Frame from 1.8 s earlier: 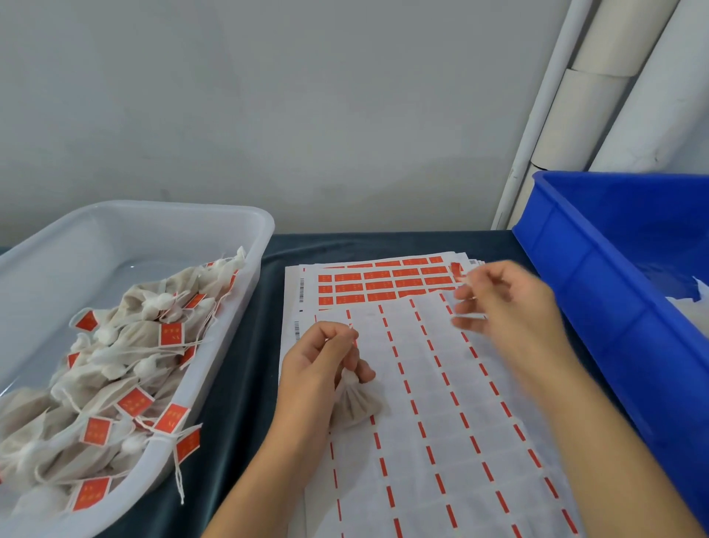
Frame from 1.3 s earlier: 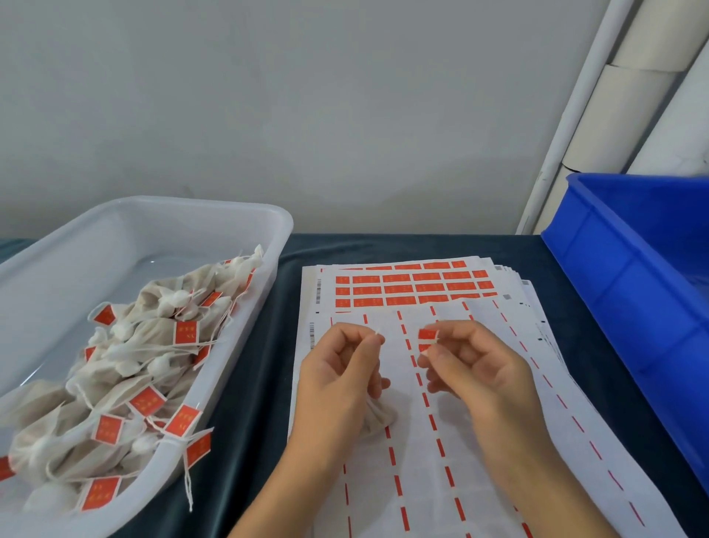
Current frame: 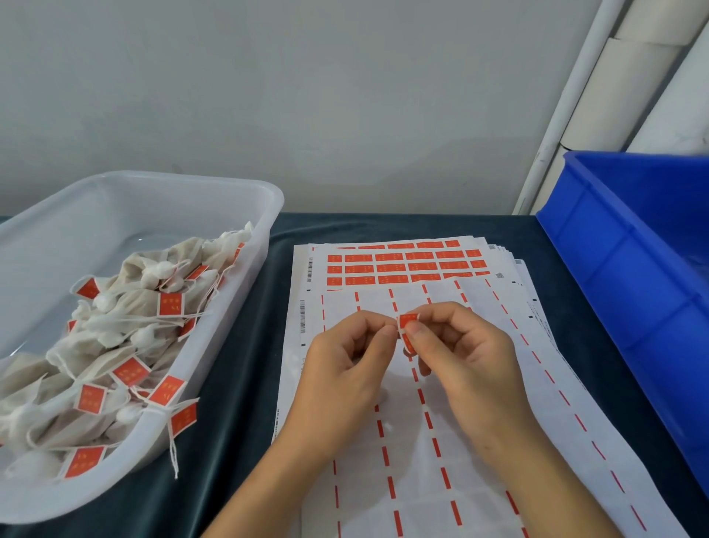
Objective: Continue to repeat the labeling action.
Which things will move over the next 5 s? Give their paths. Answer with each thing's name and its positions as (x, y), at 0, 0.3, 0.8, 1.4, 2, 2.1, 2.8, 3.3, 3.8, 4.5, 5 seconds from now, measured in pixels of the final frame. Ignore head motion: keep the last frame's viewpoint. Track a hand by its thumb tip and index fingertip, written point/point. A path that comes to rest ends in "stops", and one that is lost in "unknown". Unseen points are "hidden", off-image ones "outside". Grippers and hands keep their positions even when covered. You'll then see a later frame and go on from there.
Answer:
small cloth drawstring pouch: hidden hidden (370, 394) (373, 395) (377, 399) (378, 399) hidden hidden (372, 409) (371, 409) (365, 409)
red sticker label: (408, 327) (404, 326) (390, 322) (391, 329) (394, 327) (394, 327) (405, 331) (411, 334) (412, 344) (410, 344) (397, 331)
left hand: (392, 324)/(412, 338) (391, 325)/(412, 338) (380, 317)/(395, 337) (387, 321)/(395, 343) (392, 325)/(400, 342) (394, 325)/(401, 340) (403, 336)/(400, 332) (405, 336)/(404, 333) (403, 339)/(411, 344) (398, 337)/(408, 345) (382, 332)/(396, 341)
right hand: (410, 326)/(406, 320) (408, 326)/(404, 319) (437, 311)/(424, 289) (408, 326)/(400, 330) (403, 332)/(400, 334) (405, 333)/(400, 335) (418, 322)/(406, 332) (424, 316)/(413, 319) (429, 321)/(412, 320) (430, 322)/(412, 321) (397, 341)/(385, 350)

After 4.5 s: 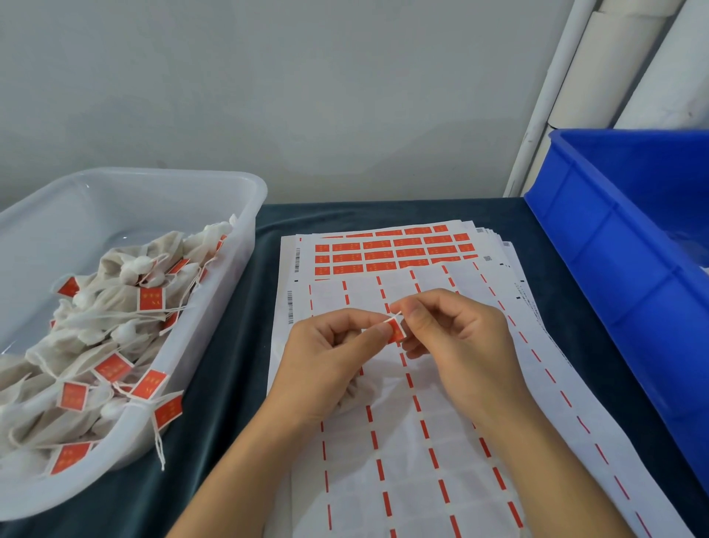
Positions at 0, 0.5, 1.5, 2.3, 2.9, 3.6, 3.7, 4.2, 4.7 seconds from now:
small cloth drawstring pouch: (356, 394) (350, 394) (362, 394) (369, 395) (114, 303) (56, 315) stops
red sticker label: (395, 329) (382, 317) (391, 326) (394, 322) (204, 268) (151, 305) (146, 309) (113, 332) (113, 332)
left hand: (383, 323)/(393, 330) (367, 318)/(382, 327) (384, 322)/(389, 330) (381, 330)/(377, 328) (153, 285)/(142, 285) (76, 305)/(75, 300) (97, 297)/(95, 296) (404, 360)/(443, 347) (489, 384)/(495, 336)
right hand: (412, 306)/(396, 306) (381, 326)/(371, 336) (396, 314)/(392, 320) (400, 312)/(397, 312) (164, 290)/(133, 286) (155, 284)/(145, 288) (220, 271)/(207, 278) (409, 341)/(390, 335) (484, 365)/(454, 349)

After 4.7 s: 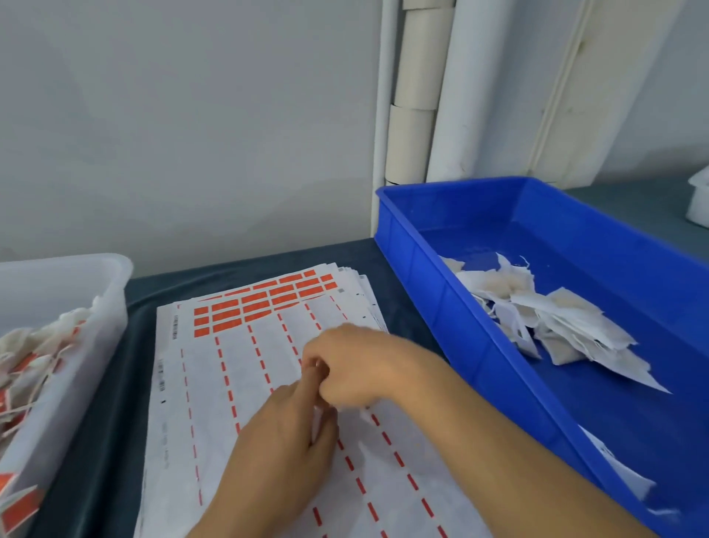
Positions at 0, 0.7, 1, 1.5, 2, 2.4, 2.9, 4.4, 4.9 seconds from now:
small cloth drawstring pouch: hidden (489, 290) (496, 300) (343, 234) (210, 377) (206, 381) (215, 384) (224, 380) (233, 372)
left hand: (337, 395)/(335, 356) (363, 425)/(364, 378) (356, 425)/(360, 381) (291, 375)/(290, 338) (216, 368)/(203, 399) (208, 389)/(223, 362) (194, 362)/(233, 352) (219, 365)/(235, 357) (189, 357)/(218, 351)
right hand: (331, 381)/(311, 374) (516, 310)/(523, 297) (511, 266)/(513, 260) (364, 204)/(357, 210) (202, 343)/(200, 339) (227, 347)/(224, 345) (222, 345)/(229, 335) (235, 341)/(232, 338) (244, 320)/(242, 328)

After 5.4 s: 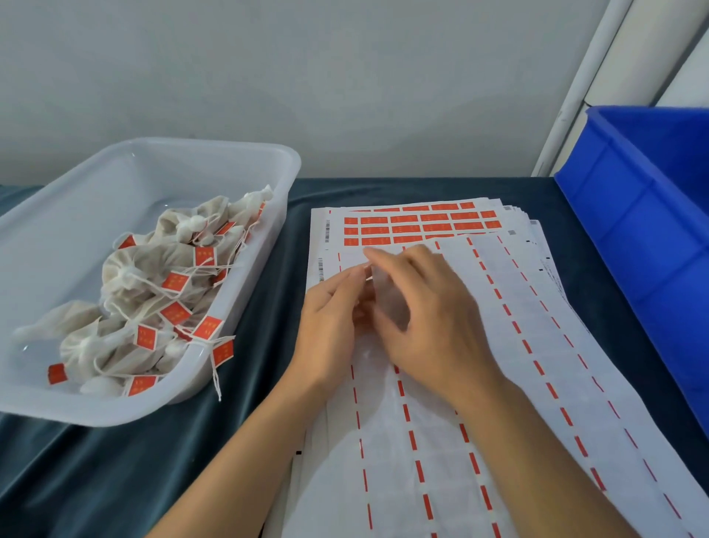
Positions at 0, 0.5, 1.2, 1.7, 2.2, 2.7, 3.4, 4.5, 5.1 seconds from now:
small cloth drawstring pouch: (383, 297) (391, 312) (404, 308) (418, 312) (381, 309) (391, 310) (400, 312) (387, 309) (391, 307)
left hand: (358, 273)/(390, 287) (387, 284)/(397, 254) (418, 303)/(428, 308) (420, 305)/(423, 341) (384, 280)/(395, 310) (396, 285)/(408, 313) (405, 296)/(415, 331) (404, 305)/(404, 314) (402, 298)/(407, 302)
right hand: (369, 299)/(374, 253) (409, 281)/(401, 274) (455, 254)/(433, 260) (493, 247)/(479, 247) (500, 247)/(498, 226) (417, 280)/(410, 274) (444, 264)/(437, 267) (405, 287)/(401, 286) (406, 287)/(404, 286)

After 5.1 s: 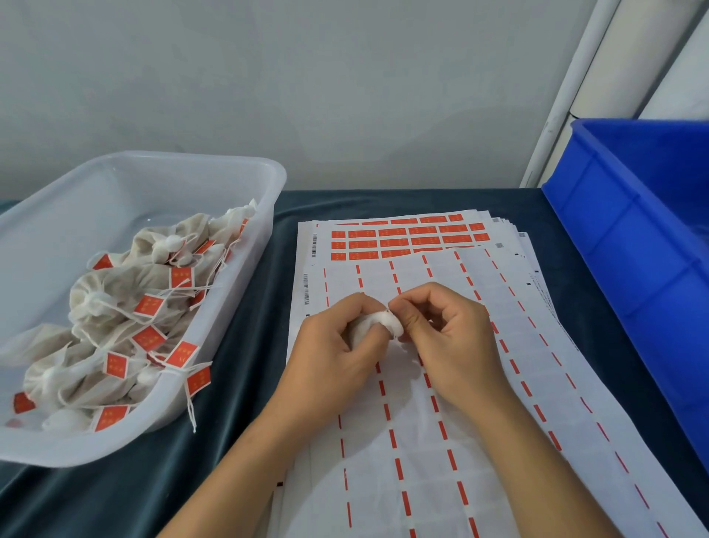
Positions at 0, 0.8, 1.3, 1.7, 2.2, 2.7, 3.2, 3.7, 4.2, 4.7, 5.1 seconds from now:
small cloth drawstring pouch: (377, 326) (357, 312) (361, 316) (362, 314) (361, 312) (361, 310) (364, 317) (363, 321) (379, 325) (377, 325) (367, 328)
left hand: (388, 317)/(393, 321) (369, 302)/(377, 314) (379, 304)/(385, 321) (374, 307)/(385, 321) (373, 301)/(384, 322) (374, 301)/(390, 312) (379, 305)/(392, 320) (384, 308)/(378, 310) (377, 315)/(396, 326) (377, 313)/(391, 324) (373, 310)/(388, 320)
right hand: (392, 305)/(389, 304) (374, 320)/(377, 317) (390, 304)/(384, 300) (388, 302)/(387, 294) (393, 315)/(386, 304) (386, 317)/(384, 301) (385, 318)/(388, 311) (384, 317)/(393, 318) (408, 300)/(415, 303) (420, 289)/(419, 293) (400, 293)/(393, 310)

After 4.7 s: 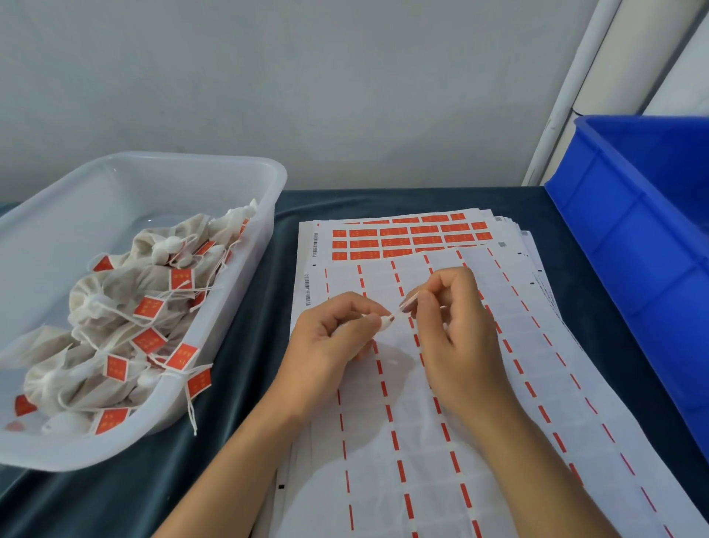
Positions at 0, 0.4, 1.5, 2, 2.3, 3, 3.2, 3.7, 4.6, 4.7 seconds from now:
small cloth drawstring pouch: (379, 325) (369, 328) (393, 330) (371, 326) (357, 324) (327, 318) hidden hidden hidden hidden
used white label backing sheet with red dashes: (421, 383) (421, 383) (421, 383) (421, 383) (457, 361) (436, 325) (428, 310) (410, 287) (412, 262) (412, 262)
left hand: (378, 313)/(393, 324) (374, 310)/(390, 320) (390, 322)/(402, 336) (380, 308)/(383, 324) (328, 280)/(339, 299) (323, 278)/(336, 293) (329, 279)/(340, 292) (342, 286)/(349, 298) (337, 284)/(342, 293) (333, 283)/(339, 293)
right hand: (422, 289)/(421, 293) (402, 293)/(395, 310) (442, 279)/(449, 301) (427, 283)/(411, 300) (387, 372)/(401, 296) (386, 285)/(405, 263) (380, 334)/(400, 290) (365, 468)/(361, 356) (359, 346)/(365, 304) (371, 341)/(382, 310)

